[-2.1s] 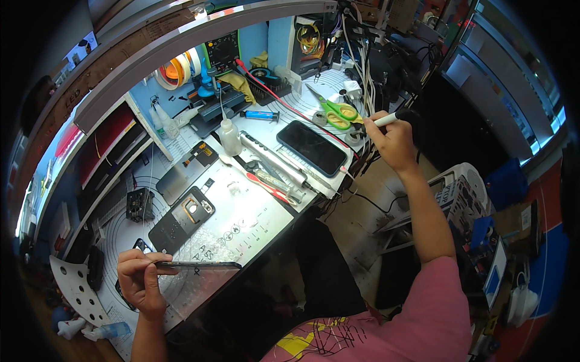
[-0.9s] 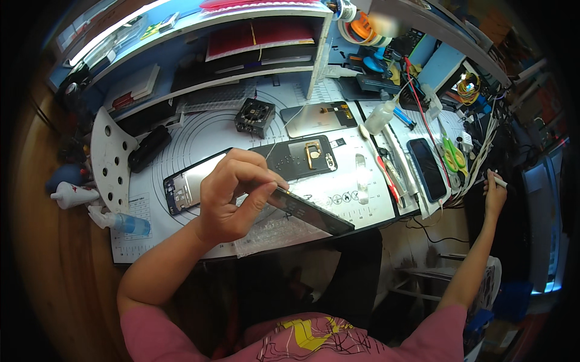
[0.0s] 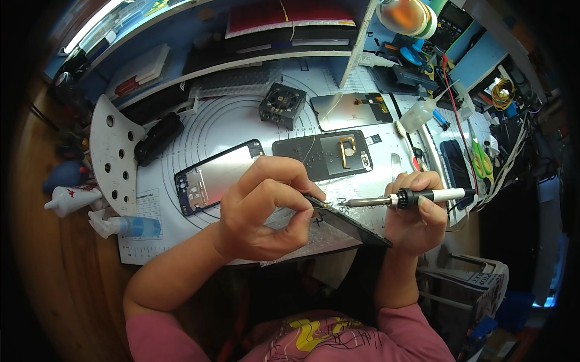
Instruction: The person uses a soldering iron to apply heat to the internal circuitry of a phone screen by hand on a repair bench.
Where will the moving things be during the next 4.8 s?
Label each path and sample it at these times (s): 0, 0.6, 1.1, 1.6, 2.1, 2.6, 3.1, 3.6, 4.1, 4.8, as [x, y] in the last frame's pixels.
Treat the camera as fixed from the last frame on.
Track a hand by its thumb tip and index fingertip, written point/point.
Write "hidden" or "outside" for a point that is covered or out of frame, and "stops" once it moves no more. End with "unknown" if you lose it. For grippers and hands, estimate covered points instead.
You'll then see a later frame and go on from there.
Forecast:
white and black soldering iron: [408, 198] [410, 194] [400, 205] [399, 205] [402, 206] [422, 201] [392, 171] stops
right hand: [426, 207]/[416, 184] [425, 202]/[420, 185] [419, 196]/[407, 194] [417, 196]/[406, 193] [420, 197]/[410, 194] [443, 189]/[426, 187] [404, 149]/[396, 158] [401, 148]/[393, 159] stops

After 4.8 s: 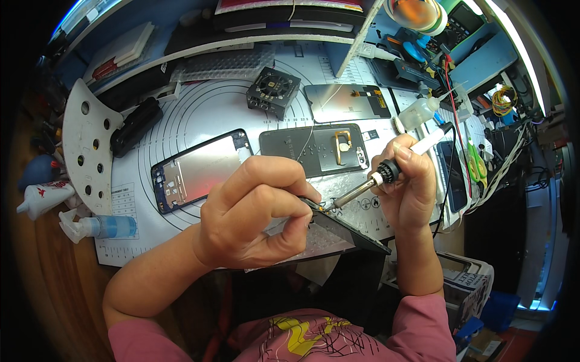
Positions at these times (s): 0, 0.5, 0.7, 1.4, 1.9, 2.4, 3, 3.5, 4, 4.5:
white and black soldering iron: [388, 171] [388, 170] [387, 171] [387, 172] [387, 172] [387, 172] [392, 179] [396, 179] [395, 181] [396, 184]
left hand: [300, 208]/[301, 207] [300, 208]/[300, 207] [300, 208]/[300, 207] [303, 207]/[301, 208] [300, 206]/[301, 209] [298, 205]/[300, 207] [295, 195]/[302, 201] stops
right hand: [403, 148]/[392, 158] [403, 148]/[393, 158] [401, 148]/[394, 157] [403, 145]/[393, 160] [402, 150]/[394, 158] [401, 150]/[394, 159] [406, 163]/[398, 163] [412, 167]/[402, 161] [411, 168]/[402, 164] [415, 176]/[405, 166]

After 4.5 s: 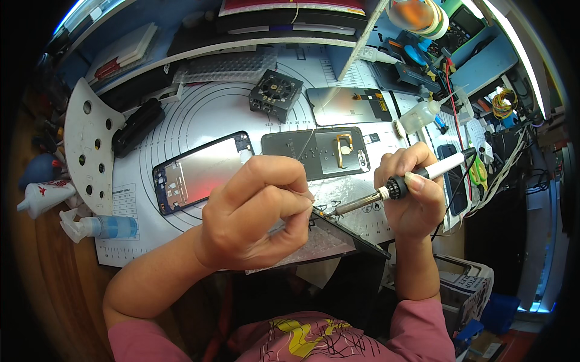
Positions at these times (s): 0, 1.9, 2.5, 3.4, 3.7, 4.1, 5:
left hand: [292, 198]/[302, 204] [295, 201]/[301, 204] [292, 200]/[299, 204] [293, 202]/[299, 205] [292, 212]/[300, 214] stops

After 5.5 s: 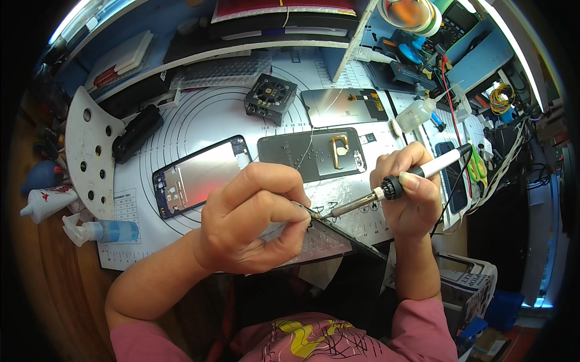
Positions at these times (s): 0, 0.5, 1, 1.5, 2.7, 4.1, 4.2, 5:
right hand: [411, 180]/[401, 170] [410, 180]/[402, 170] [411, 180]/[402, 171] [410, 179]/[399, 170] [403, 177]/[395, 170] [406, 177]/[396, 169] [405, 178]/[395, 169] [409, 167]/[399, 167]

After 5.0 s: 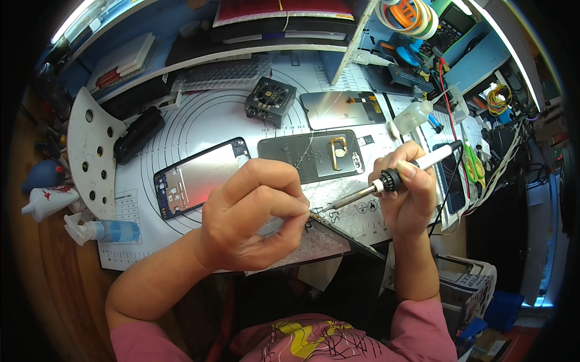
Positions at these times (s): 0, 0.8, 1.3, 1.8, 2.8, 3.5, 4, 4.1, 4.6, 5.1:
white and black soldering iron: [391, 180] [521, 222] [499, 205] [467, 189] [400, 109] [417, 112] [399, 143] [407, 109] [399, 167] [393, 174]
black phone screen assembly: [337, 231] [318, 222] [325, 226] [333, 226] [330, 225] [337, 231] [337, 228] [335, 230] [336, 226] [338, 224]
thin solder wire: [308, 146] hidden hidden [317, 148] [318, 165] [295, 142] [299, 145] stops
left hand: [292, 206]/[299, 207] [266, 187]/[272, 182] [267, 192]/[277, 183] [284, 188]/[287, 179] [301, 190]/[310, 164] [288, 196]/[288, 192] [286, 202]/[286, 201] [286, 207]/[287, 206] [287, 209]/[282, 204] [286, 208]/[282, 206]
right hand: [406, 167]/[397, 167] [528, 227]/[521, 226] [500, 196]/[499, 198] [442, 197]/[465, 181] [329, 186]/[381, 127] [370, 171]/[410, 120] [401, 173]/[380, 123] [431, 140]/[407, 94] [422, 146]/[405, 152] [412, 154]/[403, 160]

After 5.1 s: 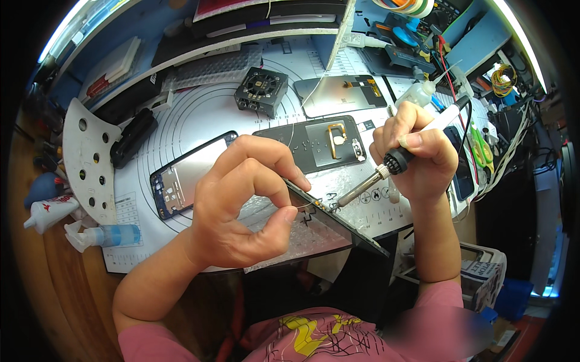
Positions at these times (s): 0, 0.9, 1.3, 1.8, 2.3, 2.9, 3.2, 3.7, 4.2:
white and black soldering iron: [395, 162] [392, 159] [396, 158] [388, 156] [389, 155] [386, 155] [387, 154] [430, 169] [404, 209]
left hand: [280, 204]/[275, 202] [280, 206]/[277, 205] [280, 207]/[278, 205] [277, 204]/[273, 204] [280, 208]/[278, 206] [281, 210]/[278, 209] [282, 210]/[279, 210] [285, 214]/[281, 212] [286, 216]/[282, 213]
right hand: [414, 139]/[406, 146] [409, 134]/[402, 142] [413, 134]/[404, 141] [402, 131]/[391, 137] [403, 127]/[395, 137] [401, 128]/[391, 137] [402, 126]/[394, 137] [451, 188]/[431, 149] [426, 217]/[412, 188]

